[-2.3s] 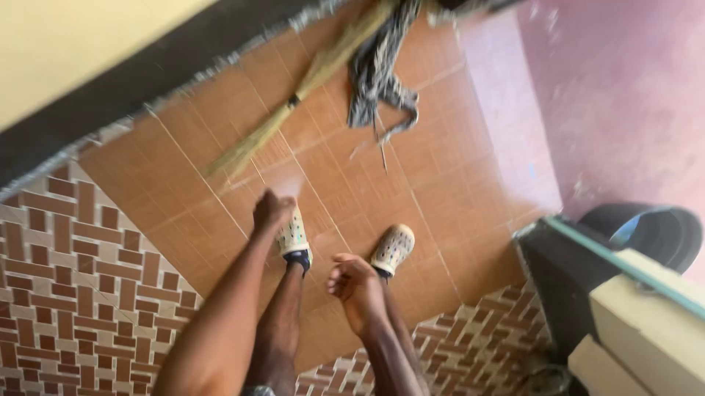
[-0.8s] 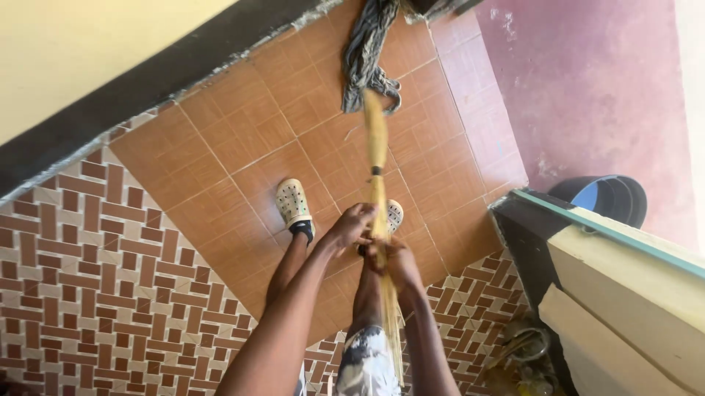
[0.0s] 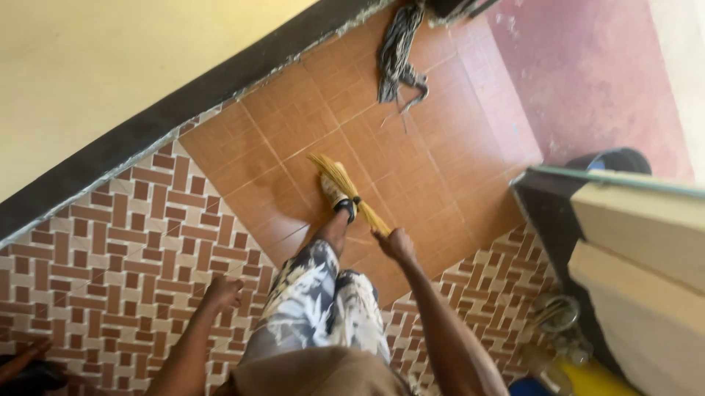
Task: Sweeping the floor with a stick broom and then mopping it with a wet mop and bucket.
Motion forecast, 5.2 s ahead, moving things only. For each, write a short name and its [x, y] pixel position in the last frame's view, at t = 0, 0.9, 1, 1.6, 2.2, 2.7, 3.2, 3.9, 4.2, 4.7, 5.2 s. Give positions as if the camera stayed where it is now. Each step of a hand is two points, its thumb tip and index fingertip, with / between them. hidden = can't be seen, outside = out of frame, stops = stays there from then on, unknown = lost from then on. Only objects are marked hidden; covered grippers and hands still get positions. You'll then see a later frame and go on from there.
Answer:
straw stick broom with black band: [369, 216] [206, 258] [197, 253] [204, 280] [289, 261] [297, 260] [278, 238] [182, 254] [216, 202] [218, 261] [275, 276]
left hand: [245, 275]/[246, 281] [230, 251]/[233, 256] [213, 248]/[220, 255] [129, 273]/[131, 276] [188, 271]/[190, 272] [177, 280]/[179, 279] [178, 282]/[180, 282] [171, 307]/[174, 310] [165, 309]/[169, 311] [162, 304]/[167, 306] [198, 301]/[200, 302]
right hand: [374, 231]/[398, 238] [230, 288]/[234, 278] [203, 291]/[218, 288] [227, 281]/[232, 284] [299, 277]/[302, 282] [294, 273]/[292, 284] [271, 252]/[271, 254] [200, 262]/[206, 261] [225, 214]/[228, 223] [239, 274]/[243, 276] [296, 282]/[299, 283]

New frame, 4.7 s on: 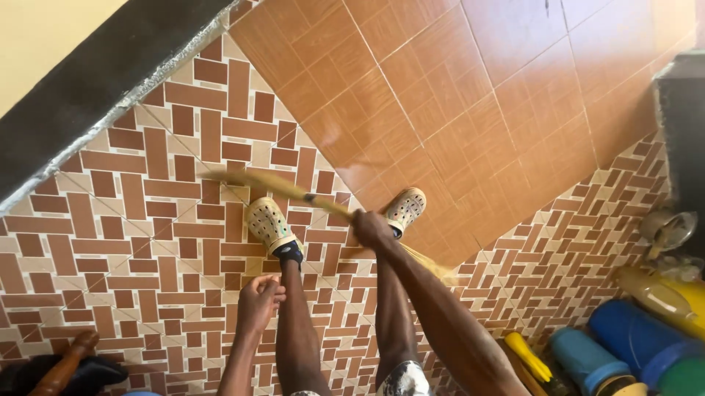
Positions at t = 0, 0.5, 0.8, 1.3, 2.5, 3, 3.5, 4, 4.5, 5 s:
straw stick broom with black band: [334, 208] [408, 220] [469, 192] [440, 235] [302, 250] [233, 265] [292, 190] [380, 185] [398, 219] [406, 253]
left hand: [276, 277]/[275, 278] [326, 266]/[322, 267] [346, 254]/[339, 254] [379, 260]/[370, 259] [132, 280]/[130, 280] [236, 267]/[235, 268] [154, 267]/[153, 267] [200, 281]/[200, 279] [251, 280]/[247, 280] [293, 279]/[289, 281]
right hand: [355, 223]/[358, 226] [430, 225]/[430, 226] [486, 219]/[483, 229] [461, 249]/[460, 247] [324, 263]/[326, 266] [246, 274]/[255, 271] [283, 216]/[281, 231] [366, 208]/[364, 221] [404, 249]/[399, 255] [420, 276]/[423, 278]

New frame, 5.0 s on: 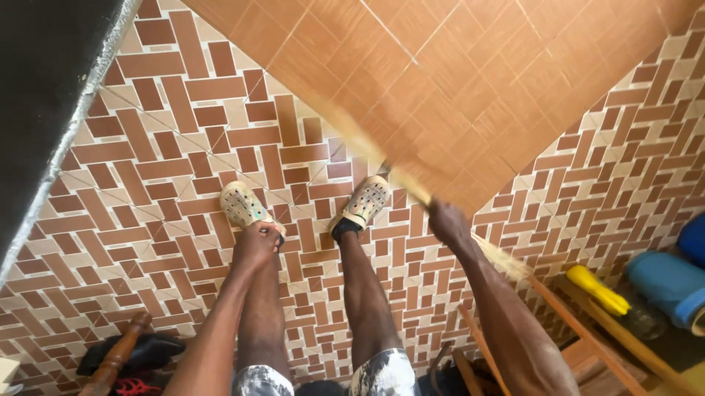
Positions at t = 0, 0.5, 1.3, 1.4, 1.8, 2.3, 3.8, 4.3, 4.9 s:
straw stick broom with black band: [410, 185] [452, 201] [311, 262] [302, 265] [258, 283] [198, 264] [386, 125] [469, 146] [473, 196]
left hand: [279, 229]/[277, 232] [344, 228]/[340, 229] [266, 284]/[263, 281] [251, 300]/[248, 296] [216, 313]/[218, 313] [202, 304]/[194, 296] [258, 277]/[257, 275] [342, 224]/[338, 226] [370, 177]/[355, 173]
right hand: [430, 207]/[435, 210] [471, 212]/[475, 215] [329, 263]/[334, 260] [318, 255]/[323, 254] [275, 276]/[282, 277] [213, 273]/[217, 270] [381, 148]/[381, 159] [468, 167]/[464, 181] [502, 207]/[504, 211]

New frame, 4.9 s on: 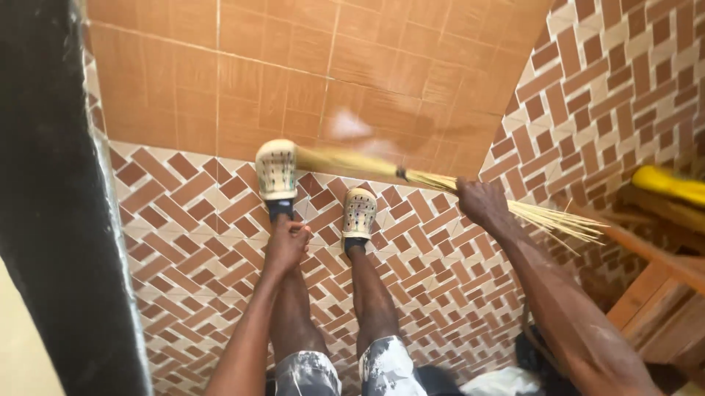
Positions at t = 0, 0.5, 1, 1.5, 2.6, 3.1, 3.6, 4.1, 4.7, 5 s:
straw stick broom with black band: [433, 181] [413, 190] [385, 173] [370, 224] [393, 229] [377, 270] [374, 265] [376, 294] [385, 322] [411, 262]
left hand: [307, 225]/[299, 224] [259, 130]/[248, 132] [365, 84]/[356, 85] [330, 175]/[314, 175] [372, 205]/[363, 198] [348, 194]/[340, 187] [402, 241]/[394, 237] [366, 207]/[366, 208] [372, 214]/[369, 220] [362, 226]/[361, 225]
right hand: [465, 181]/[471, 182] [406, 162]/[412, 163] [365, 176]/[356, 173] [356, 226]/[350, 224] [384, 255]/[385, 251] [360, 277]/[357, 272] [353, 276]/[356, 274] [357, 304]/[360, 308] [381, 317]/[376, 324] [399, 276]/[404, 278]

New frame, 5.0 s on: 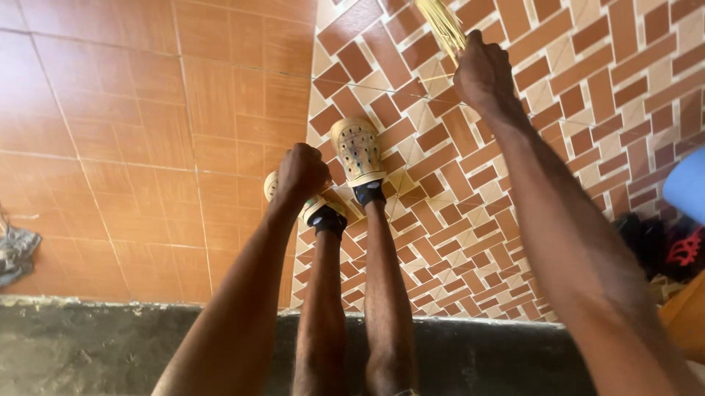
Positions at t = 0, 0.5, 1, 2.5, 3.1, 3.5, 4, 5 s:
straw stick broom with black band: [447, 31] [324, 88] [299, 68] outside [285, 29] [241, 172] [211, 219] [260, 35]
left hand: [322, 168]/[320, 169] [279, 164]/[274, 174] [248, 186]/[250, 195] [219, 196]/[223, 195] [215, 222]/[221, 221] [210, 235]/[221, 235] [116, 257]/[130, 257] [184, 250]/[199, 249]
right hand: [466, 60]/[477, 46] [332, 126]/[345, 123] [310, 102]/[314, 117] [313, 27]/[322, 22] [296, 58]/[313, 84] [258, 197]/[271, 205] [226, 243]/[237, 239] [276, 85]/[290, 92]

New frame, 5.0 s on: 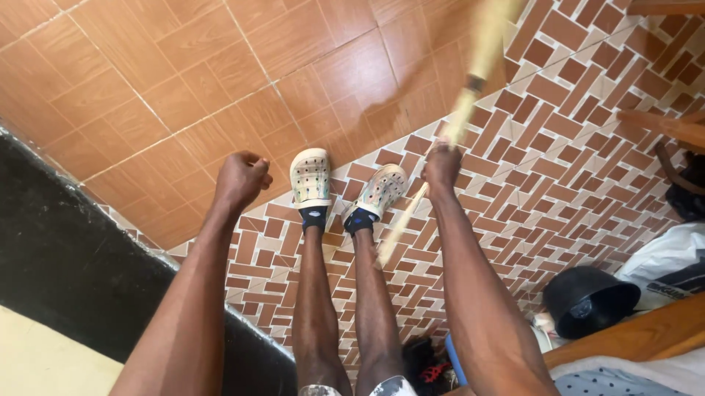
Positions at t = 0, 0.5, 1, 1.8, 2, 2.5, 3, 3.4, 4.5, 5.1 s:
straw stick broom with black band: [459, 114] [446, 130] [522, 182] [545, 15] outside outside outside outside outside outside
left hand: [265, 161]/[263, 167] [326, 161]/[320, 166] [375, 175]/[367, 177] [350, 69]/[347, 89] outside/[298, 7] outside outside outside outside outside
right hand: [434, 140]/[429, 148] [424, 145]/[411, 152] [504, 181]/[488, 188] [528, 46]/[524, 54] outside/[512, 13] outside outside outside outside outside

